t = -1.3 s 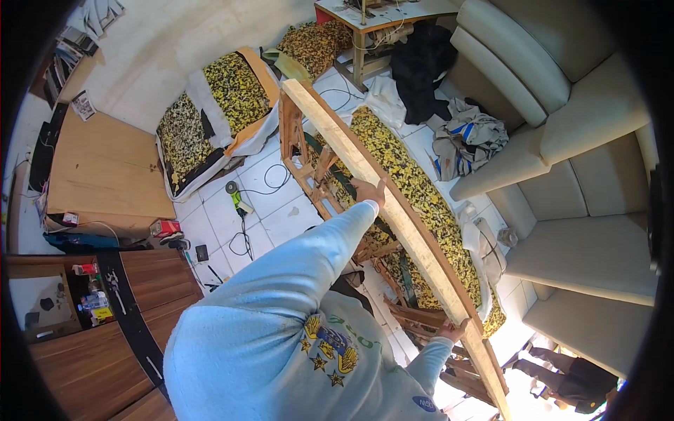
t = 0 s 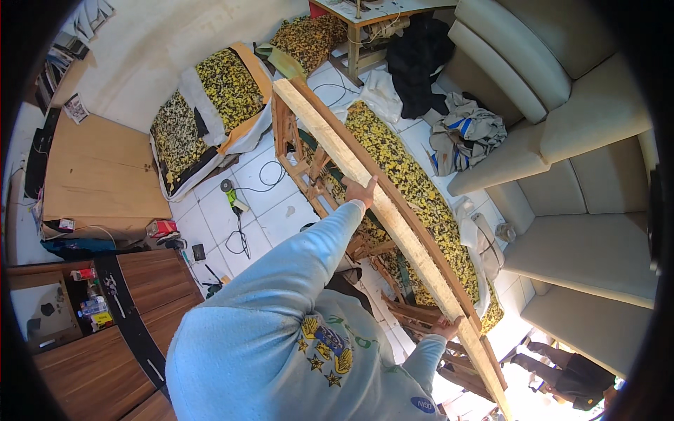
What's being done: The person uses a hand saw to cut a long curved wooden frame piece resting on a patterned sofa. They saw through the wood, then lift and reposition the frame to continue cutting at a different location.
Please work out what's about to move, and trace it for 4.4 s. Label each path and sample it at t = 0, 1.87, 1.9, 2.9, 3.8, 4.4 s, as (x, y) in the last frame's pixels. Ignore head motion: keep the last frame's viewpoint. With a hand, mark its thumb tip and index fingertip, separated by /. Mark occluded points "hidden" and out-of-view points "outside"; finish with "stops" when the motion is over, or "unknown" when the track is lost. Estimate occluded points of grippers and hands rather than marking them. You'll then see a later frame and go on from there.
long pale wooden plank: (405, 238) (388, 210) (388, 210) (371, 194) (371, 191) (386, 214)
left hand: (375, 178)/(338, 176) (357, 173)/(354, 187) (345, 163)/(343, 177) (299, 99)/(292, 98) (296, 94)/(288, 94) (297, 93)/(280, 91)
right hand: (463, 315)/(457, 311) (389, 227)/(411, 210) (390, 228)/(411, 213) (390, 229)/(407, 216) (381, 223)/(401, 212) (330, 289)/(343, 292)

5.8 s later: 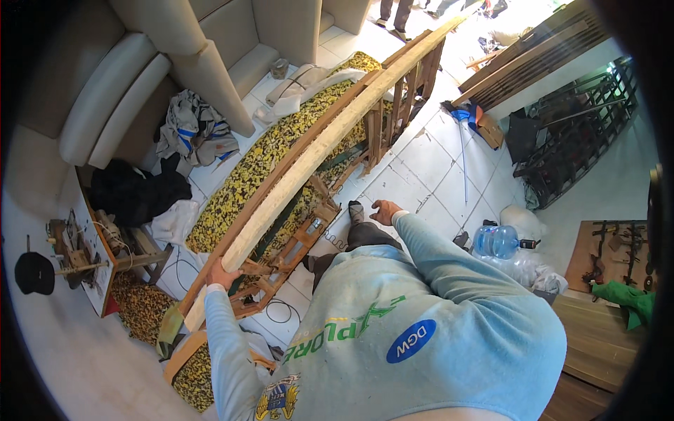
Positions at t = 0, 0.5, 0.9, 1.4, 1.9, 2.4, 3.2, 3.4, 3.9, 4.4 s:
long pale wooden plank: (324, 143) (344, 119) (363, 99) (372, 86) (379, 86) (379, 85) (365, 94) (362, 106) (334, 129) (333, 126)
left hand: (241, 273)/(227, 260) (285, 224)/(246, 208) (340, 158)/(308, 137) (354, 135)/(323, 114) (372, 115)/(350, 98) (374, 111)/(356, 101) (369, 114)/(347, 102) (378, 112)/(355, 99) (378, 107)/(355, 94) (377, 104)/(354, 91)
right hand: (370, 217)/(374, 207) (380, 150)/(381, 147) (425, 165)/(426, 162) (421, 99)/(417, 105) (404, 64)/(401, 73) (405, 63)/(401, 69) (403, 61)/(395, 67) (406, 63)/(400, 69) (402, 59)/(398, 67) (403, 57)/(399, 65)

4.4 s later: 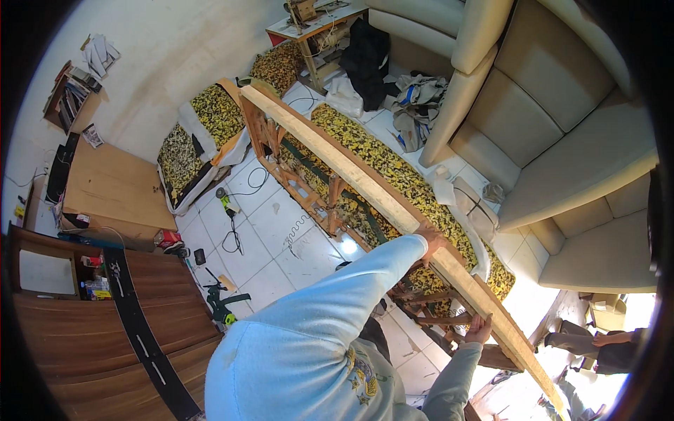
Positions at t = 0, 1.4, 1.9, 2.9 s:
long pale wooden plank: (404, 221) (443, 268) (451, 274) (459, 276)
left hand: (425, 269)/(444, 245) (414, 260)/(431, 238) (439, 277)/(456, 253) (446, 278)/(455, 254)
right hand: (494, 313)/(485, 311) (485, 308)/(477, 313) (483, 305)/(475, 311) (376, 378)/(374, 381)

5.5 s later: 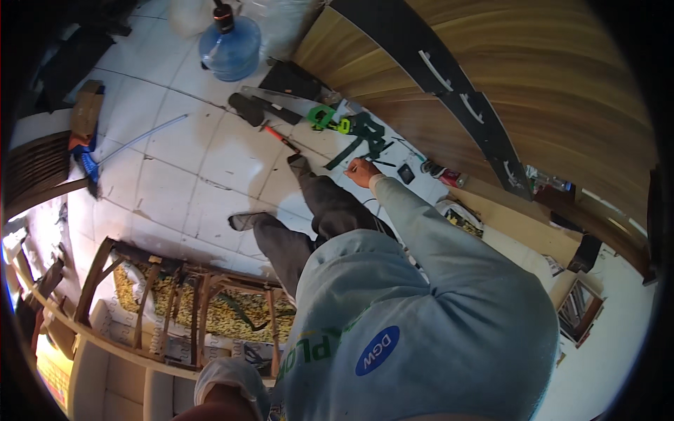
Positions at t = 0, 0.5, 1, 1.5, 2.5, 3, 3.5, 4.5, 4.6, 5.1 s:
long pale wooden plank: (111, 349) (111, 349) (111, 349) (111, 349) (111, 349) (111, 349) (174, 376) stops
hand saw with green handle: (298, 106) (298, 106) (294, 101) (275, 110) (118, 256) (88, 269) (104, 364) (170, 389) (170, 388) (167, 384)
right hand: (342, 174)/(348, 171) (320, 140)/(325, 136) (326, 126)/(323, 121) (316, 106)/(307, 105) (101, 270)/(100, 264) (80, 283)/(82, 282) (114, 381)/(109, 382) (170, 380)/(166, 384) stops

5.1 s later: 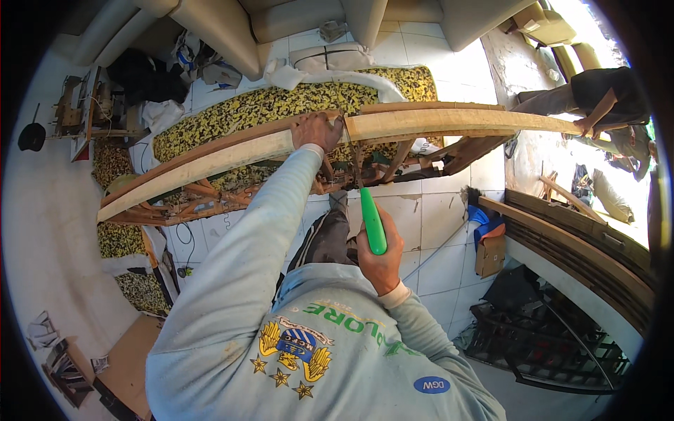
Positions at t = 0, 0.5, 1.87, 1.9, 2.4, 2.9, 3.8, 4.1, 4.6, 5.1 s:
hand saw with green handle: (362, 187) (359, 177) (356, 143) (356, 155) (353, 146) (363, 217) (401, 306) (376, 256) (365, 213) (388, 253)
left hand: (339, 121)/(323, 119) (341, 122)/(325, 122) (340, 121)/(324, 117) (340, 121)/(324, 118) (342, 119)/(327, 115) (341, 114)/(325, 112) (285, 264)/(275, 246) (265, 241)/(248, 222) (243, 169)/(221, 138) (244, 171)/(223, 145)
right hand: (364, 230)/(371, 200) (359, 220)/(367, 190) (364, 207)/(370, 182) (365, 215)/(370, 191) (360, 197)/(366, 173) (369, 265)/(376, 238) (397, 325)/(405, 314) (377, 280)/(381, 268) (363, 228)/(367, 219) (388, 256)/(389, 257)

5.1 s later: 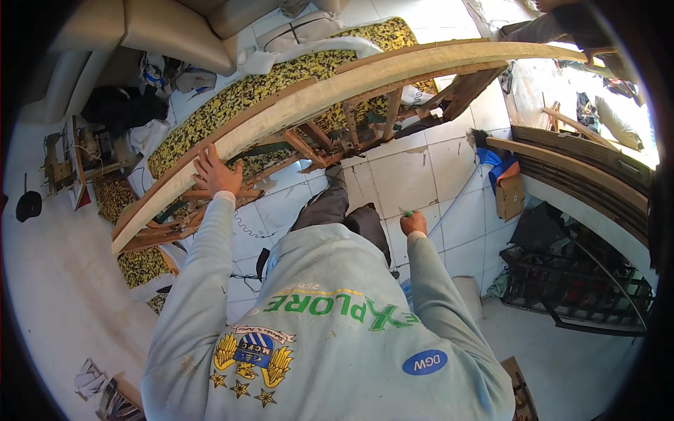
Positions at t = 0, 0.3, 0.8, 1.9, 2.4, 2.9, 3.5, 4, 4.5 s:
long pale wooden plank: (316, 96) (316, 96) (316, 96) (316, 96) (316, 96) (334, 88) (329, 92) (328, 91) (332, 80)
hand saw with green handle: (404, 213) (415, 222) (390, 204) (393, 245) (404, 246) (410, 234) (409, 231) (410, 216) (404, 229)
left hand: (238, 164)/(209, 144) (239, 159)/(210, 142) (255, 155)/(234, 131) (329, 141)/(319, 100) (319, 123)/(315, 104) (307, 118)/(292, 85) (309, 120)/(294, 89) (303, 120)/(296, 90) (295, 109)/(298, 86)
right hand: (405, 216)/(407, 216) (416, 226)/(417, 226) (397, 212)/(400, 210) (398, 250)/(399, 250) (409, 250)/(409, 251) (414, 237)/(416, 237) (415, 233)/(417, 232) (417, 221)/(419, 220) (410, 231)/(413, 230)

